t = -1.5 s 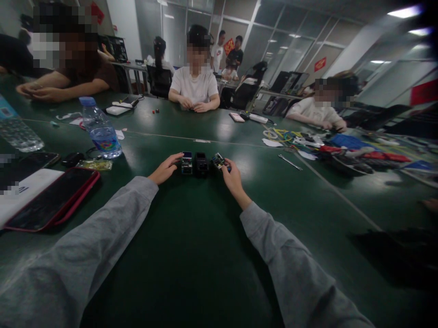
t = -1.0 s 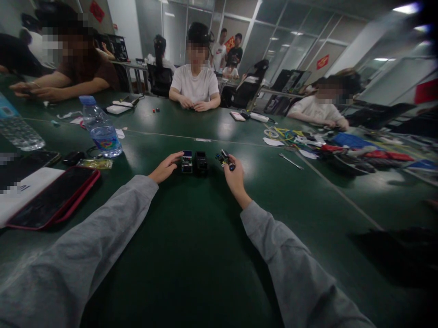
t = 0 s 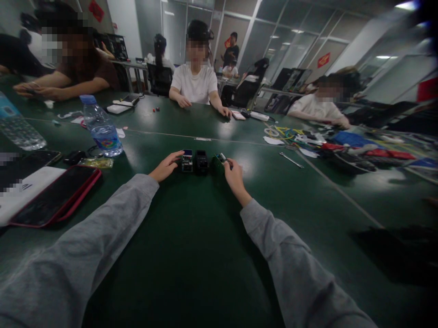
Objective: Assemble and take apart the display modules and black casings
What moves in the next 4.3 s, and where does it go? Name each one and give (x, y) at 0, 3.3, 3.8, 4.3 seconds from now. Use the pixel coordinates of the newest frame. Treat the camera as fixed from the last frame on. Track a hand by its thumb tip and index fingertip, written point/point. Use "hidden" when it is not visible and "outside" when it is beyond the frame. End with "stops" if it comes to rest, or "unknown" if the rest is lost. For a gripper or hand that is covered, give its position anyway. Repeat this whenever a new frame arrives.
display module with green circuit board: (222, 161) hidden (384, 241) (384, 241)
right hand: (224, 161)/(225, 159) (379, 217)/(377, 198) (196, 172)/(199, 156) (205, 165)/(206, 154)

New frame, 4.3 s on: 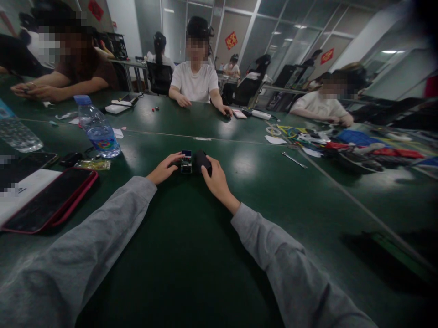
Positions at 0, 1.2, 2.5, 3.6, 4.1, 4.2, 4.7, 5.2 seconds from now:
black casing: (201, 163) (205, 163) (209, 162) (207, 162) (204, 161) (203, 163) (205, 163) (209, 202)
left hand: (176, 168)/(185, 156) (176, 168)/(185, 156) (186, 175)/(186, 155) stops
right hand: (204, 167)/(206, 155) (205, 169)/(211, 158) (206, 169)/(214, 156) (203, 169)/(213, 156) (203, 171)/(209, 156) (201, 172)/(207, 156) (204, 171)/(212, 158) (215, 215)/(212, 190)

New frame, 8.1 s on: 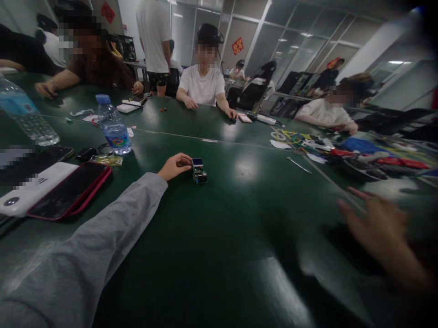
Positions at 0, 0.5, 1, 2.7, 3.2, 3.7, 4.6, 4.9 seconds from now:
display module with green circuit board: (199, 170) (198, 169) (199, 170) hidden hidden (347, 227) (199, 165) (198, 164)
black casing: hidden (367, 248) (367, 248) (367, 248) (351, 239) (340, 234) (199, 171) (199, 172)
right hand: (324, 202)/(323, 183) (197, 176)/(196, 162) (196, 176)/(200, 163) unknown

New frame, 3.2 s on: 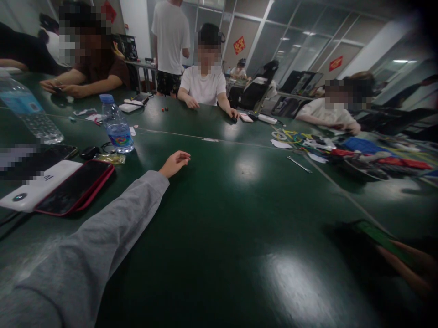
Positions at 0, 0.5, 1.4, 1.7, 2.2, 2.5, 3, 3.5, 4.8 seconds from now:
display module with green circuit board: hidden (345, 225) (201, 164) (199, 163) (199, 163) (200, 163) (197, 163) (195, 164) hidden
black casing: (349, 236) (339, 231) (200, 170) (200, 170) (199, 170) (200, 170) (198, 169) (196, 168) (195, 166)
left hand: (188, 161)/(189, 157) (188, 161)/(189, 157) (193, 162)/(194, 156) (195, 165)/(195, 154) (196, 167)/(196, 154) (195, 167)/(196, 154) (195, 173)/(195, 153) (196, 174)/(194, 153) (195, 178)/(196, 159)

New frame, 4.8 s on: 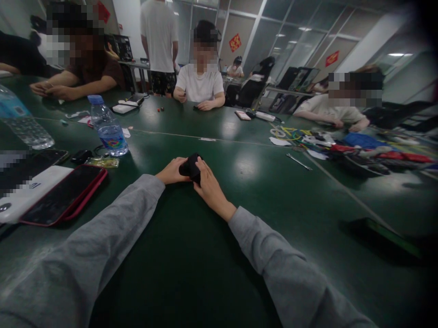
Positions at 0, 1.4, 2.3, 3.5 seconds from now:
black casing: (192, 168) (193, 169) (222, 160) (216, 163)
right hand: (198, 181)/(195, 160) (192, 180)/(190, 168) (218, 167)/(219, 155) (213, 169)/(215, 157)

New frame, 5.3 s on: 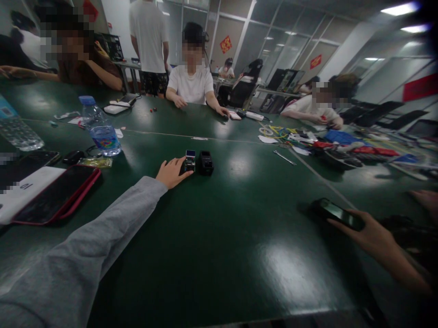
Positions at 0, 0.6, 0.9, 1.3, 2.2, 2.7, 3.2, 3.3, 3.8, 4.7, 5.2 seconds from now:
display module with green circuit board: (338, 212) (227, 189) (226, 191) (217, 195) hidden hidden (224, 157) stops
black casing: (336, 217) (224, 194) (224, 194) (217, 199) (227, 160) (221, 164) (222, 163) (222, 161) (236, 162) stops
left hand: (192, 171)/(186, 157) (192, 169)/(183, 155) (195, 168)/(190, 167) (208, 187)/(202, 187) (182, 159)/(178, 166) (180, 158)/(178, 165) (181, 158)/(179, 165) (182, 159)/(179, 165) (187, 163)/(186, 158) (189, 169)/(191, 162) (189, 169)/(190, 163)
right hand: (323, 218)/(335, 211) (226, 200)/(230, 187) (226, 201)/(228, 187) (215, 204)/(218, 188) (231, 168)/(231, 156) (218, 175)/(220, 159) (220, 171)/(222, 157) (221, 170)/(223, 156) (236, 167)/(238, 157) (205, 171)/(201, 159) (208, 168)/(208, 155)

